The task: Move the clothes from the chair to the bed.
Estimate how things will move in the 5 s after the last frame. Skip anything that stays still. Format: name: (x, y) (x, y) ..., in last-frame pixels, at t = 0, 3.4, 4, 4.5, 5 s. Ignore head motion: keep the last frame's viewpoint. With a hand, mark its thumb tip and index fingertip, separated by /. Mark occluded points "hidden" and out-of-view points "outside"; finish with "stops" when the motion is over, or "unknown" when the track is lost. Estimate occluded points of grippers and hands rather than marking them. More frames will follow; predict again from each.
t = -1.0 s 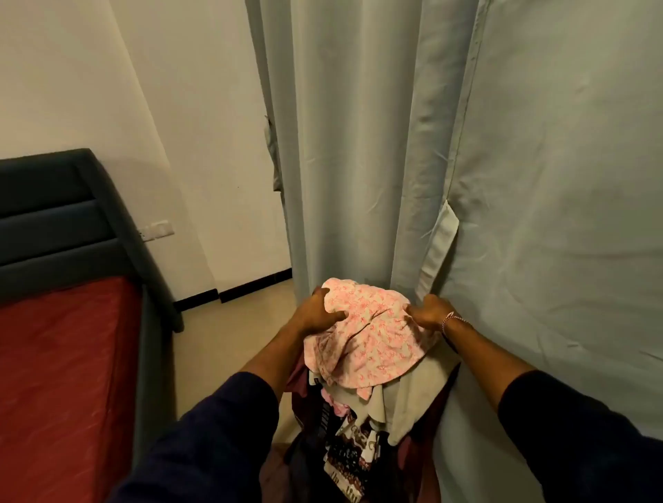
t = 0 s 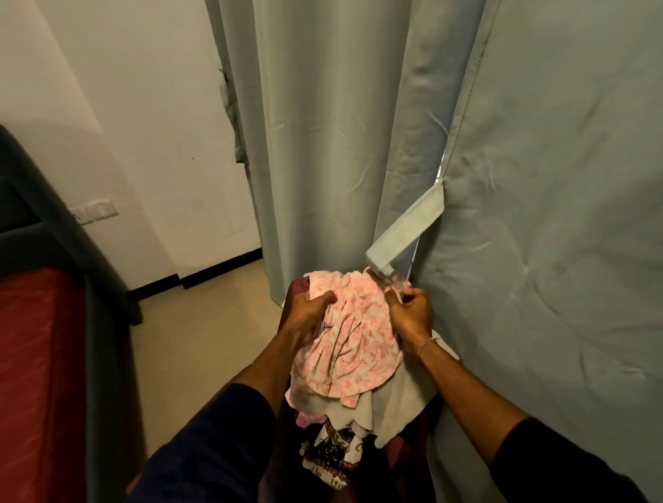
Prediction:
pink floral and grey clothes bundle: (354, 363) hidden hidden outside outside

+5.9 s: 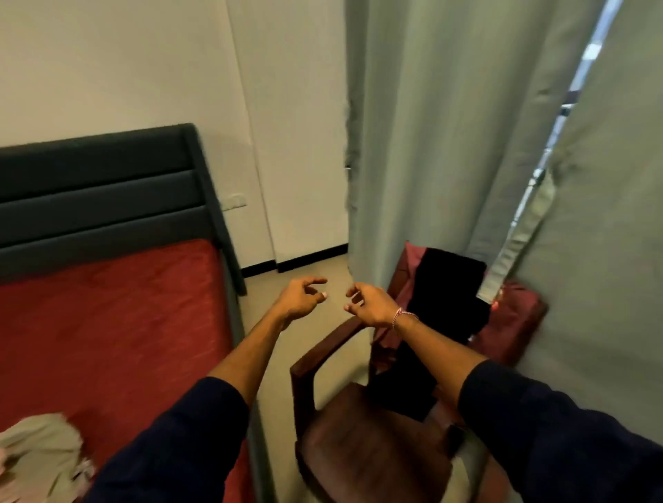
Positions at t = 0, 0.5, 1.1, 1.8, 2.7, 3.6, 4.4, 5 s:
black and maroon clothes bundle: (445, 306) (445, 306) (455, 313) (447, 311) (417, 246) (28, 385) outside outside
left hand: (327, 295)/(327, 282) (434, 285)/(430, 279) (465, 277)/(443, 278) (455, 283)/(428, 278) (389, 194)/(387, 188) outside outside outside
right hand: (344, 309)/(349, 299) (479, 302)/(502, 301) (479, 306)/(492, 302) (461, 308)/(457, 306) (384, 221)/(380, 224) outside/(3, 267) outside outside

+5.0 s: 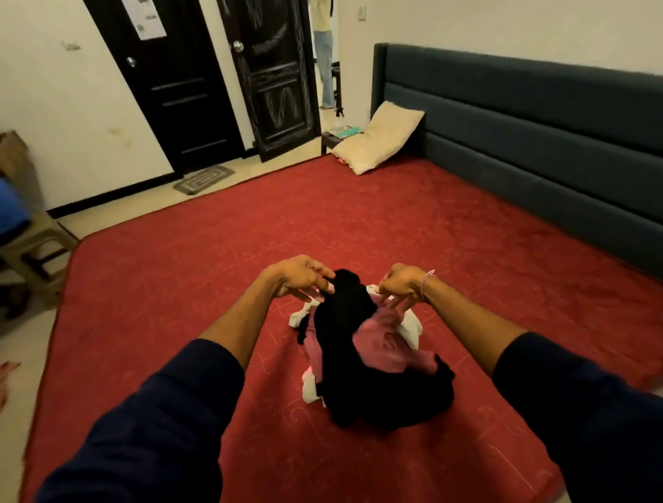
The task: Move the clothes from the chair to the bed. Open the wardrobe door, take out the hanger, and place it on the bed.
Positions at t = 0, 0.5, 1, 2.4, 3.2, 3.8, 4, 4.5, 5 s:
left hand: (328, 290)/(334, 282) (293, 318)/(278, 278) (117, 451)/(80, 401) unknown
right hand: (377, 292)/(384, 302) (301, 310)/(305, 296) (116, 435)/(108, 395) unknown

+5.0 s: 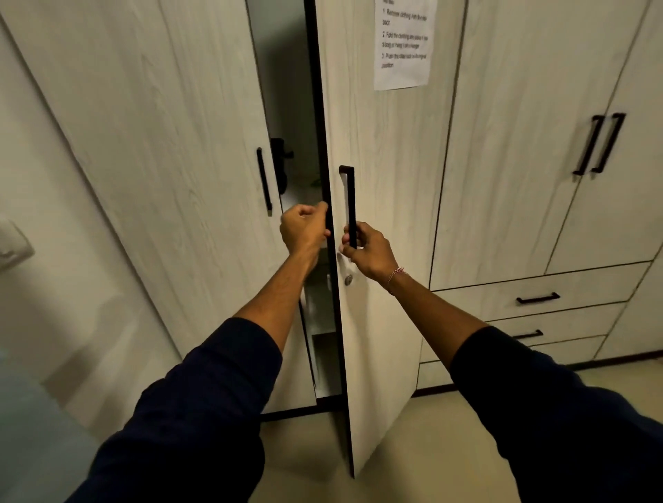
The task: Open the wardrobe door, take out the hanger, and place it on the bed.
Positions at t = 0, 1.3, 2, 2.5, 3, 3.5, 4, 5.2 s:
wardrobe door with paper notice: (383, 223) (484, 220) (506, 214) (509, 202) stops
plain wardrobe door: (181, 202) (181, 202) (181, 202) (181, 202) (181, 202) (181, 202) (191, 178) (160, 229)
left hand: (322, 206)/(321, 213) (557, 232)/(545, 201) (551, 240)/(583, 205) (446, 229)/(444, 204) (295, 214)/(290, 206) (261, 202)/(250, 188) (270, 177)/(263, 172) (183, 223)/(179, 223)
right hand: (341, 245)/(345, 231) (551, 255)/(568, 227) (624, 259)/(642, 237) (479, 237)/(477, 215) (322, 232)/(318, 230) (288, 215)/(288, 211) (281, 205)/(281, 183) (201, 261)/(200, 235)

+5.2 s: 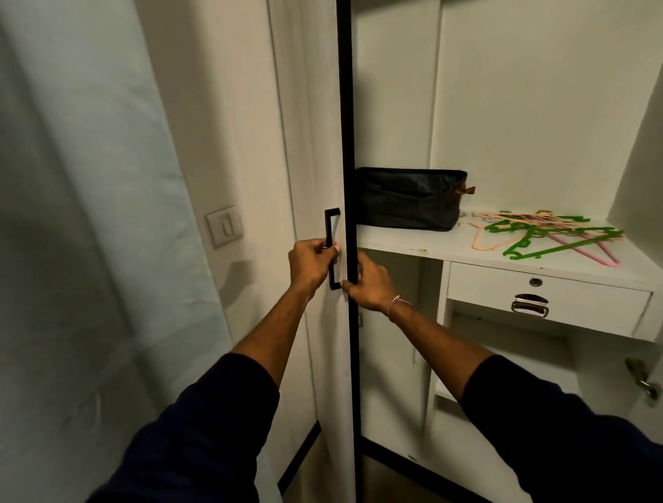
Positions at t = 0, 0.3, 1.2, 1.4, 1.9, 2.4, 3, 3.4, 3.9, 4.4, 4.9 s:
plain wardrobe door: (321, 244) (293, 250) (242, 239) (234, 244) (225, 239) (222, 239) (226, 225) (226, 225) (226, 225) (226, 225) hidden
left hand: (337, 246)/(335, 244) (276, 252)/(274, 256) (198, 253)/(198, 244) (178, 248)/(192, 249) (169, 237)/(184, 253) (158, 238)/(167, 262) (263, 277)/(254, 250) (369, 270)/(363, 240) (470, 253)/(465, 233) (502, 242)/(479, 235) (500, 231)/(492, 234)
right hand: (341, 284)/(349, 260) (291, 293)/(306, 269) (221, 299)/(237, 277) (209, 305)/(224, 277) (193, 304)/(211, 263) (192, 308)/(200, 266) (267, 282)/(267, 251) (384, 272)/(385, 246) (498, 265)/(505, 250) (573, 258)/(592, 251) (572, 237)/(594, 250)

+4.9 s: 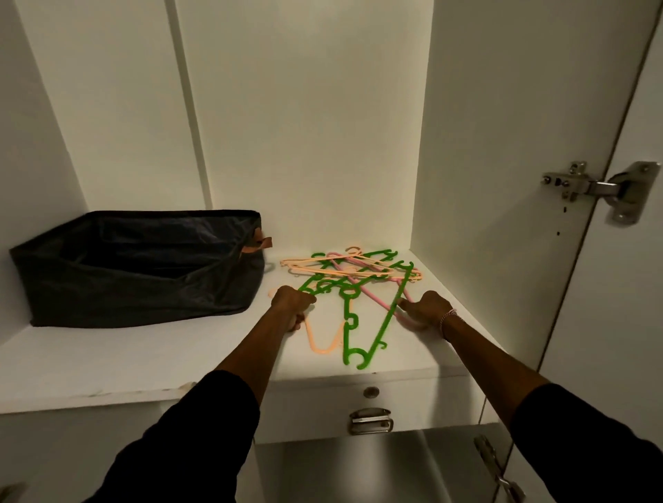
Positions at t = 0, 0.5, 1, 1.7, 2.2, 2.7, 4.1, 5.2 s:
bunch of plastic hangers: (352, 290) (314, 246) (291, 236) (240, 200) (263, 219) (282, 214) (463, 371) hidden
left hand: (313, 304)/(304, 310) (312, 287)/(311, 297) (319, 280)/(318, 298) (315, 253)/(322, 264) (318, 251)/(324, 268) (339, 257)/(336, 266) (333, 285)/(330, 291) (205, 331)/(215, 342)
right hand: (394, 298)/(417, 308) (364, 289)/(388, 293) (368, 287)/(382, 286) (383, 241)/(400, 256) (330, 269)/(347, 271) (346, 277)/(354, 271) (370, 314)/(378, 278) (338, 336)/(358, 367)

